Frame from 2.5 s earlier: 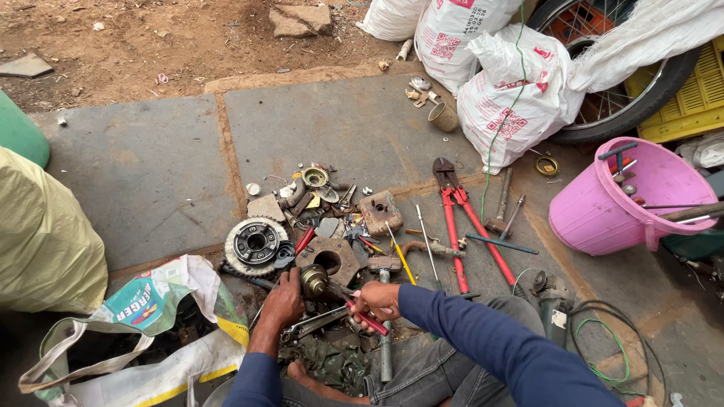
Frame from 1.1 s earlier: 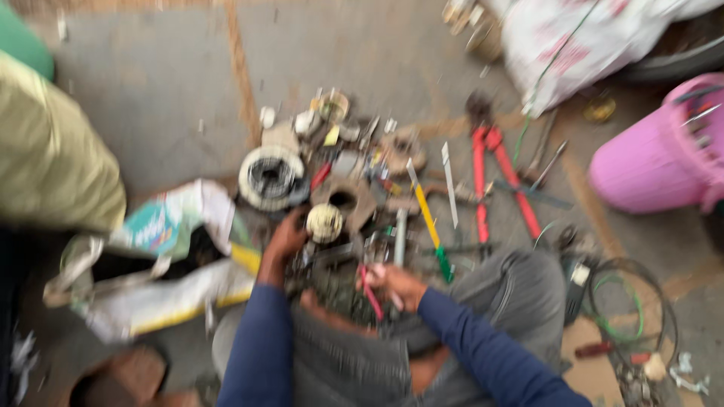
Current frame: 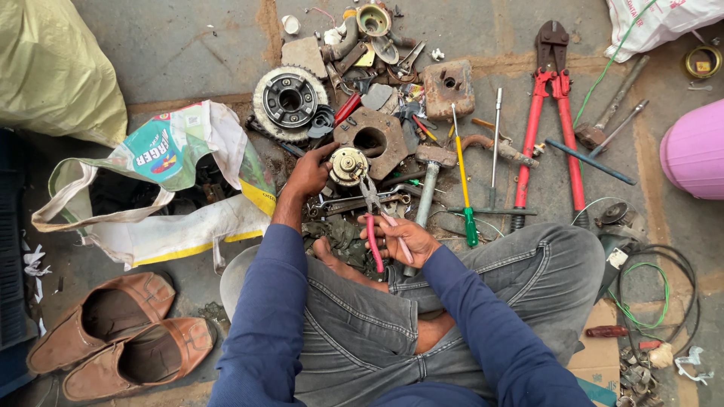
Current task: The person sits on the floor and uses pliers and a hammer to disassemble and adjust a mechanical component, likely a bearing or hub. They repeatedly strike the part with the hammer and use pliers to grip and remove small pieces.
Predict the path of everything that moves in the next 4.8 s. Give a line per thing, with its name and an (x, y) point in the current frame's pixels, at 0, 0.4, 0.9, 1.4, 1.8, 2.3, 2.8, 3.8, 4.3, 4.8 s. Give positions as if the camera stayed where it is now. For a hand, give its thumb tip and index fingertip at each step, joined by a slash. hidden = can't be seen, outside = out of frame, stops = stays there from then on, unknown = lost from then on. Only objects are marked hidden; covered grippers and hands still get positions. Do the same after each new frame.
red-handled pliers: (376, 220) (373, 222) (376, 222) (392, 216) (370, 221) (378, 217) (413, 224) (442, 213) (443, 227) (443, 227)
round brass hub component: (347, 165) (348, 165) (349, 165) (349, 165) (350, 165) (350, 165) (352, 165) (364, 158) (384, 201) (389, 220)
left hand: (333, 163)/(338, 142) (334, 164)/(338, 142) (334, 161)/(340, 141) (335, 162)/(342, 141) (334, 163)/(338, 143) (335, 163)/(339, 142) (336, 161)/(337, 138) (345, 165)/(349, 140) (361, 205)/(377, 161) (369, 223)/(399, 173)
right hand: (382, 226)/(362, 219) (378, 226)/(358, 220) (379, 224)/(363, 226) (397, 220)/(384, 222) (375, 229)/(358, 222) (384, 226)/(367, 224) (413, 236)/(411, 234) (429, 216)/(447, 198) (423, 182)/(410, 178) (412, 214)/(387, 203)

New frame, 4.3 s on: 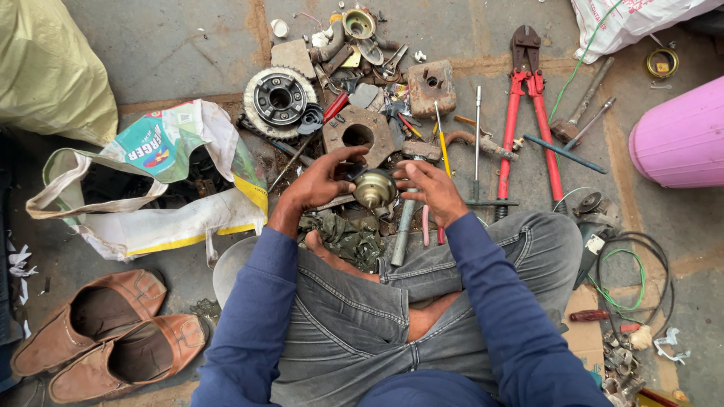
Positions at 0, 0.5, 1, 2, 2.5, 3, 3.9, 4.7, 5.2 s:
red-handled pliers: (432, 222) (432, 222) (432, 222) (432, 222) (432, 222) (432, 222) (400, 200) (343, 176) (338, 176)
round brass hub component: (373, 188) (378, 204) (391, 186) (409, 185) (498, 157) (506, 155) (469, 174) (374, 145) (366, 149)
metal-handled hammer: (407, 210) (407, 210) (407, 210) (407, 210) (407, 210) (407, 210) (407, 210) (407, 210) (424, 207)
left hand: (351, 192)/(365, 149) (360, 207)/(387, 158) (360, 197)/(361, 162) (359, 178)/(346, 177) (419, 216)/(406, 209) (443, 207)/(434, 195) (411, 229)/(403, 225) (351, 199)/(324, 190) (344, 209)/(329, 194)
right hand: (410, 167)/(398, 166) (400, 197)/(377, 191) (409, 178)/(395, 173) (403, 204)/(421, 152) (483, 177)/(522, 130) (492, 173)/(530, 127) (460, 193)/(490, 143) (406, 165)/(429, 118) (399, 209)/(399, 212)

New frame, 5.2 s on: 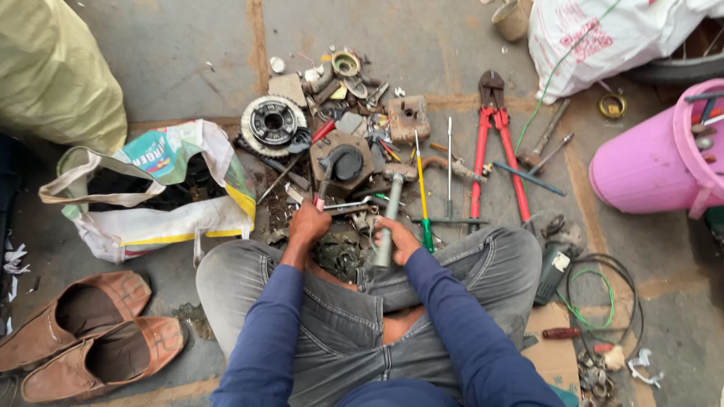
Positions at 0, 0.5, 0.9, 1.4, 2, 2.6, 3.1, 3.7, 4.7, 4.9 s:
red-handled pliers: (321, 190) (318, 182) (319, 184) (313, 164) stops
metal-handled hammer: (391, 209) (398, 169) (374, 189) (369, 161) (371, 177) (365, 172) (372, 168) (382, 146) (371, 147) (362, 160)
left hand: (323, 215)/(311, 203) (320, 203)/(305, 192) (316, 190)/(306, 192) (303, 183)/(297, 179) (304, 175)/(297, 167) (299, 174)/(295, 173) (299, 178)/(293, 173) (299, 171)/(296, 171) (297, 171)/(292, 174) (304, 169)/(291, 172)
right hand: (374, 216)/(374, 221) (385, 221)/(395, 216) (366, 228)/(376, 218) (370, 180)/(376, 196) (370, 197)/(370, 215) (372, 197)/(379, 208) (379, 190)/(379, 210) (391, 172)/(381, 194) (374, 183)/(388, 191) (365, 178)/(382, 183)

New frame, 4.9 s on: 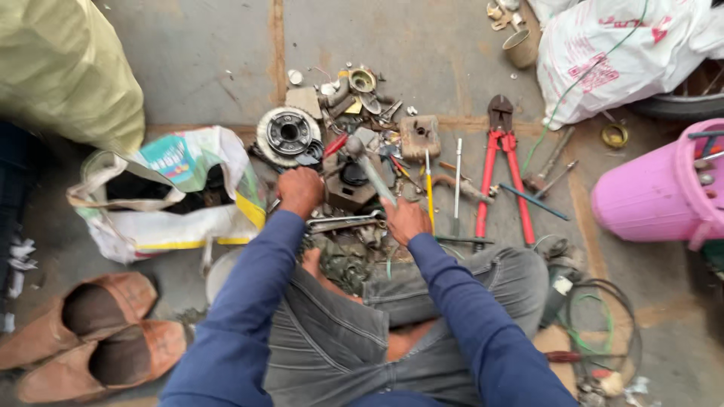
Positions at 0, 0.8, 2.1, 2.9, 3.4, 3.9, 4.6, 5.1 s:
red-handled pliers: (325, 175) (326, 177) (316, 179) (306, 176) (304, 172) (291, 171) (295, 168) (294, 165)
metal-handled hammer: (373, 175) (403, 168) (382, 151) (387, 163) (398, 162) (363, 171) (366, 162) (363, 146)
left hand: (320, 182)/(307, 185) (316, 179)/(311, 181) (316, 184)/(304, 183) (304, 190)/(291, 185) (303, 190)/(295, 187) (292, 183)/(292, 192) (294, 183)/(293, 184) (294, 180)/(292, 180)
right hand: (380, 195)/(396, 200) (401, 209)/(413, 212) (387, 191)/(380, 213) (397, 198)/(382, 218) (408, 200)/(391, 218) (381, 201)/(368, 224) (374, 191)/(363, 212) (377, 186)/(369, 204)

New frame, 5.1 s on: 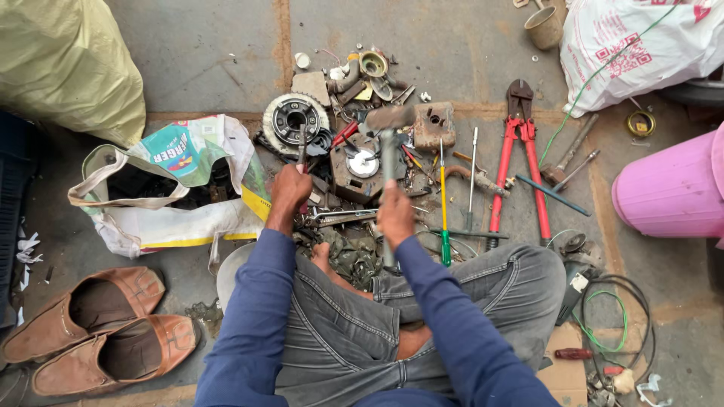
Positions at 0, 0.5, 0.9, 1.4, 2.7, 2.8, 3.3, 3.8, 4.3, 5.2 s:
red-handled pliers: (302, 158) (296, 160) (312, 164) (332, 159) (328, 160) (329, 164) (334, 182) (332, 193) (333, 194) (331, 198)
round brass hub component: (363, 163) (363, 163) (363, 163) (363, 163) (364, 142) (365, 142) (363, 156) stops
metal-handled hammer: (388, 162) (371, 204) (417, 213) (415, 188) (395, 182) stops
left hand: (303, 174)/(301, 173) (298, 171)/(294, 174) (310, 177)/(311, 187) (336, 172)/(338, 166) (332, 173)/(333, 166) (332, 178)/(332, 172) (336, 193)/(334, 192) (331, 189)/(333, 200) (331, 187)/(334, 198) (336, 197)/(336, 210)
right hand: (390, 182)/(381, 200) (388, 205)/(377, 227) (407, 220)/(413, 232) (404, 209)/(418, 203) (379, 139)/(380, 153) (381, 145)/(377, 159) (372, 161)/(376, 166) (375, 161)/(380, 166) (365, 169)/(372, 171) (362, 173)/(373, 172)

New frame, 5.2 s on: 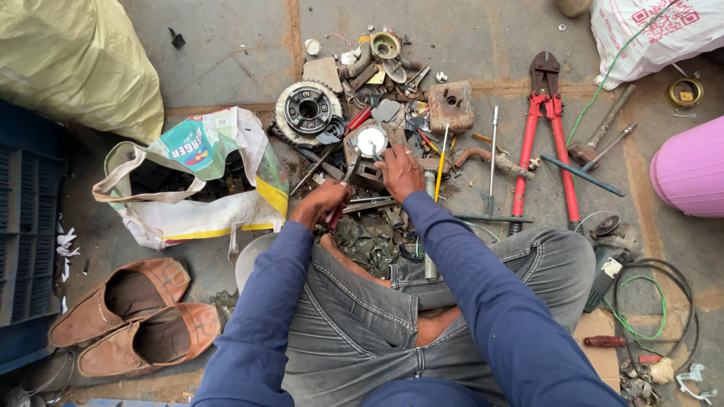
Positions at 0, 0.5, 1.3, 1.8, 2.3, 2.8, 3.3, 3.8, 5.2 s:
metal-handled hammer: (430, 258) (425, 214) (418, 210) (436, 203) (463, 162) (413, 176) (405, 172) (423, 162) (424, 184)
left hand: (349, 185)/(349, 198) (343, 198)/(341, 195) (354, 203)/(344, 196) (350, 204)/(344, 201) (356, 200)/(347, 198) (351, 203)/(344, 197) (347, 203)/(342, 200) (342, 203)/(339, 198) (341, 197)/(338, 192)
right hand: (375, 159)/(386, 158) (401, 170)/(423, 157) (398, 228)/(423, 215) (422, 208)/(420, 208) (462, 182)/(455, 184) (423, 224)/(436, 209) (417, 221)/(431, 208) (423, 215)/(440, 204) (416, 220)/(423, 215)

